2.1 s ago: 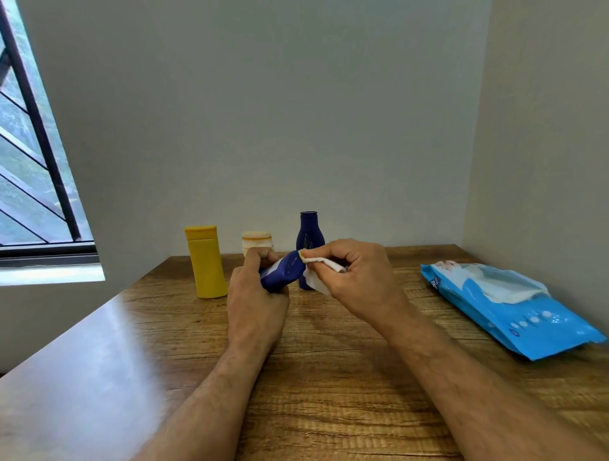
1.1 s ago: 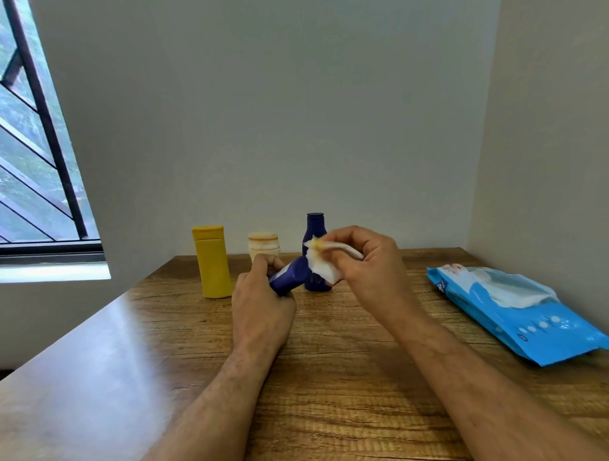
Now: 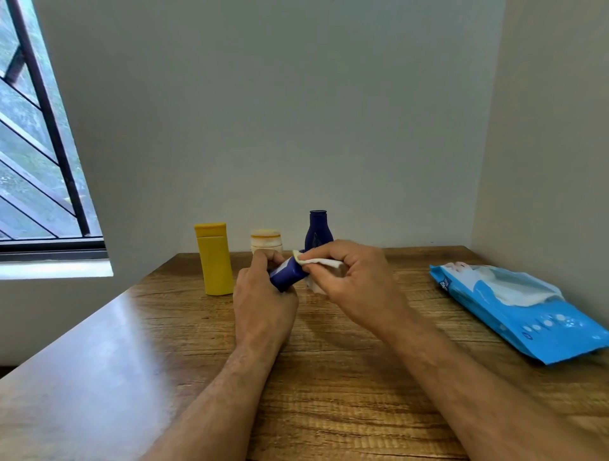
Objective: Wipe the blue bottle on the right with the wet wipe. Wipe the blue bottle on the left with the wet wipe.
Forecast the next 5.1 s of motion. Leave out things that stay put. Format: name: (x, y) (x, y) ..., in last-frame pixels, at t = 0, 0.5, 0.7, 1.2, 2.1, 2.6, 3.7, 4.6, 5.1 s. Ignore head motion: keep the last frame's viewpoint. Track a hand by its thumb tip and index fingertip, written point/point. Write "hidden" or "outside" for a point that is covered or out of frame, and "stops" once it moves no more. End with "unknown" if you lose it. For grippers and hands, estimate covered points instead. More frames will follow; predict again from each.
dark blue bottle: (287, 274) (283, 273) (290, 272) (287, 270) (296, 285) (291, 256) (323, 282) (439, 259) (427, 248)
white wet wipe: (318, 264) (310, 271) (326, 255) (328, 254) (330, 255) (338, 259) (347, 252) (407, 245) (418, 247)
left hand: (292, 291)/(286, 260) (287, 289)/(281, 258) (296, 284)/(293, 256) (321, 282)/(305, 257) (286, 257)/(298, 250) (308, 266)/(311, 254) (325, 307)/(304, 259) (390, 282)/(359, 271) (396, 261)/(361, 258)
right hand: (306, 268)/(298, 254) (306, 270)/(293, 256) (324, 253)/(313, 240) (326, 252)/(314, 232) (326, 255)/(313, 239) (329, 254)/(318, 241) (338, 242)/(329, 237) (410, 235)/(404, 227) (425, 236)/(421, 230)

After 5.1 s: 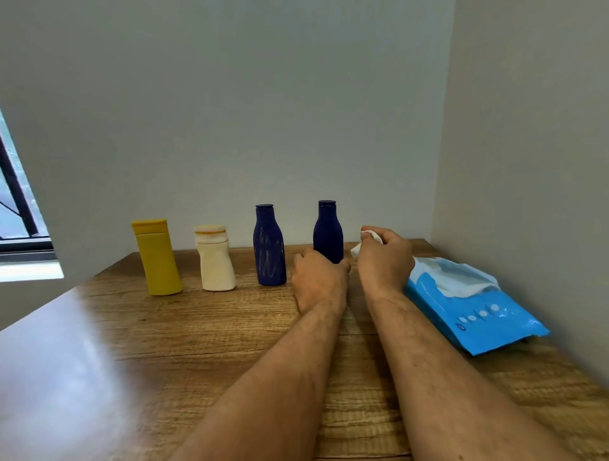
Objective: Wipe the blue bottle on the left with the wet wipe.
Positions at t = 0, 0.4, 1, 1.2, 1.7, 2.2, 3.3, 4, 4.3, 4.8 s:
dark blue bottle: (328, 240) (332, 239) (312, 236) stops
dark blue bottle: (269, 246) (269, 246) (269, 246) (269, 246) (269, 246) (278, 253) (221, 299) (203, 290) (218, 299) (224, 292)
white wet wipe: (365, 240) (364, 240) (366, 239) (343, 242) (320, 247) (320, 243) (245, 295) (236, 300) (249, 275) (256, 266)
left hand: (347, 255)/(313, 252) (352, 259)/(320, 255) (347, 280)/(315, 266) (325, 285)/(308, 271) (286, 215)/(263, 185) (281, 203)/(252, 188) (207, 239)/(232, 252) (198, 239)/(229, 243) (220, 256)/(247, 246) (231, 248)/(250, 251)
right hand: (370, 229)/(369, 222) (370, 229)/(368, 222) (370, 227)/(367, 220) (342, 233)/(338, 225) (314, 242)/(316, 228) (316, 234)/(317, 222) (245, 298)/(231, 295) (228, 306)/(218, 301) (240, 278)/(230, 269) (246, 262)/(238, 257)

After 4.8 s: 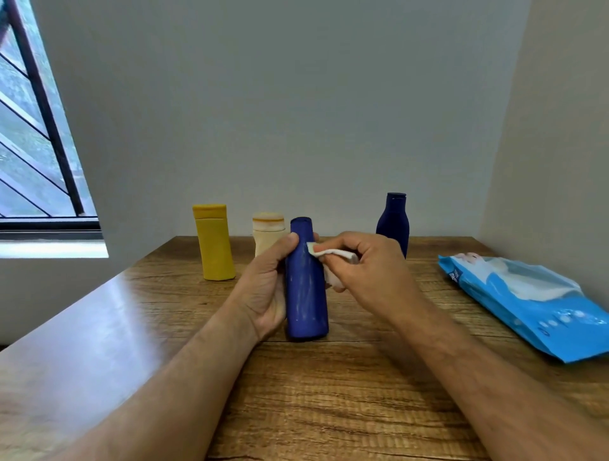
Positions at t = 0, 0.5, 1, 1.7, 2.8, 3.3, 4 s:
dark blue bottle: (305, 281) (305, 277) (301, 265) (307, 271) (300, 259) (293, 254) (304, 262)
white wet wipe: (330, 257) (326, 262) (313, 286) (319, 258) (307, 299) (311, 298) (328, 251)
left hand: (302, 237)/(314, 241) (303, 233)/(321, 241) (290, 229)/(316, 242) (302, 235)/(324, 231) (282, 230)/(307, 227) (269, 228)/(305, 236) (296, 243)/(318, 221)
right hand: (319, 252)/(311, 246) (315, 259)/(307, 257) (308, 291)/(296, 287) (314, 256)/(301, 243) (302, 303)/(288, 295) (299, 301)/(292, 297) (324, 253)/(314, 244)

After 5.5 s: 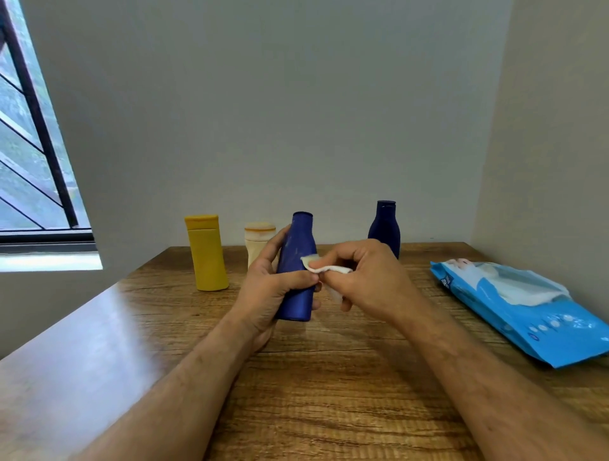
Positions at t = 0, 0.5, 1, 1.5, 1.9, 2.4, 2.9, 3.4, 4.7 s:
dark blue bottle: (297, 265) (294, 262) (308, 275) (301, 275) (295, 261) (297, 270) (304, 277) (301, 271) (306, 271)
white wet wipe: (324, 268) (321, 261) (336, 247) (315, 271) (298, 303) (313, 270) (328, 250) (323, 254) (320, 257)
left hand: (321, 280)/(300, 226) (281, 238)/(300, 221) (298, 248)/(319, 231) (290, 249)/(310, 232) (279, 248)/(293, 225) (293, 253)/(311, 251) (293, 251)/(318, 258) (296, 250)/(304, 239) (294, 247)/(314, 236)
right hand: (316, 269)/(310, 267) (314, 263)/(303, 253) (331, 245)/(321, 237) (306, 273)/(298, 266) (289, 305)/(286, 305) (302, 274)/(294, 266) (322, 248)/(312, 236) (316, 253)/(306, 245) (314, 257)/(303, 248)

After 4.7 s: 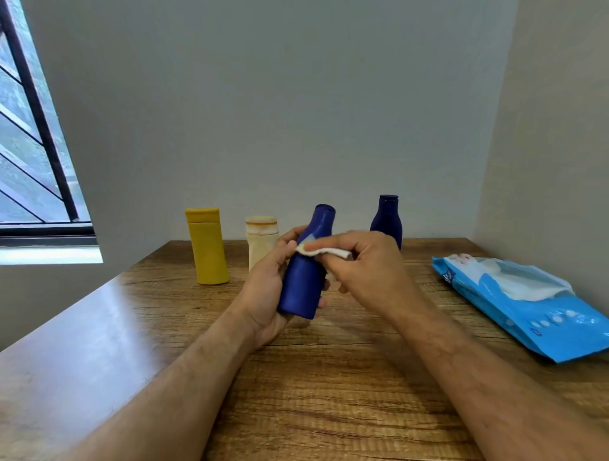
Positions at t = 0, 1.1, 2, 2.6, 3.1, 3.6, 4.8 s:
dark blue bottle: (307, 265) (305, 257) (310, 255) (300, 255) (308, 247) (316, 261) (322, 260)
white wet wipe: (322, 251) (320, 270) (324, 246) (311, 257) (357, 221) (340, 227) (337, 226)
left hand: (296, 240)/(316, 230) (328, 288)/(305, 233) (313, 285)/(310, 232) (299, 273)/(286, 237) (320, 265)/(301, 237) (324, 247)/(307, 230) (308, 236)/(334, 240)
right hand: (316, 251)/(305, 241) (314, 268)/(300, 262) (325, 246)/(306, 228) (305, 266)/(291, 236) (352, 220)/(346, 198) (340, 229)/(330, 206) (340, 227)/(331, 211)

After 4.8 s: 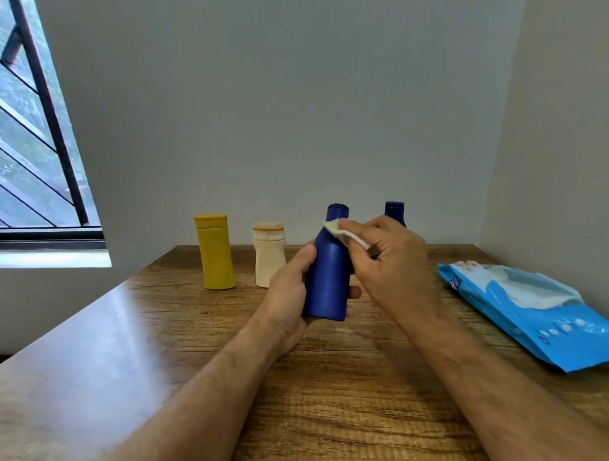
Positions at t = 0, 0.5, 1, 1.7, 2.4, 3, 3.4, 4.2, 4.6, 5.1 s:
dark blue bottle: (329, 266) (318, 264) (315, 269) (317, 261) (308, 259) (308, 261) (309, 260) (312, 259) (303, 254) (319, 260)
white wet wipe: (344, 233) (352, 230) (344, 247) (348, 237) (351, 238) (347, 259) (344, 249) (344, 238) (339, 249) (343, 245)
left hand: (316, 243)/(341, 246) (302, 244)/(326, 250) (343, 293)/(330, 251) (324, 295)/(329, 252) (316, 293)/(317, 255) (315, 293)/(317, 255) (315, 292)/(316, 252) (317, 293)/(321, 256) (320, 289)/(304, 238) (349, 283)/(312, 233)
right hand: (347, 234)/(338, 218) (351, 229)/(343, 214) (342, 242)/(329, 237) (347, 232)/(333, 219) (358, 229)/(341, 220) (344, 249)/(327, 245) (346, 241)/(324, 232) (348, 233)/(333, 220) (343, 242)/(327, 234) (338, 245)/(325, 229)

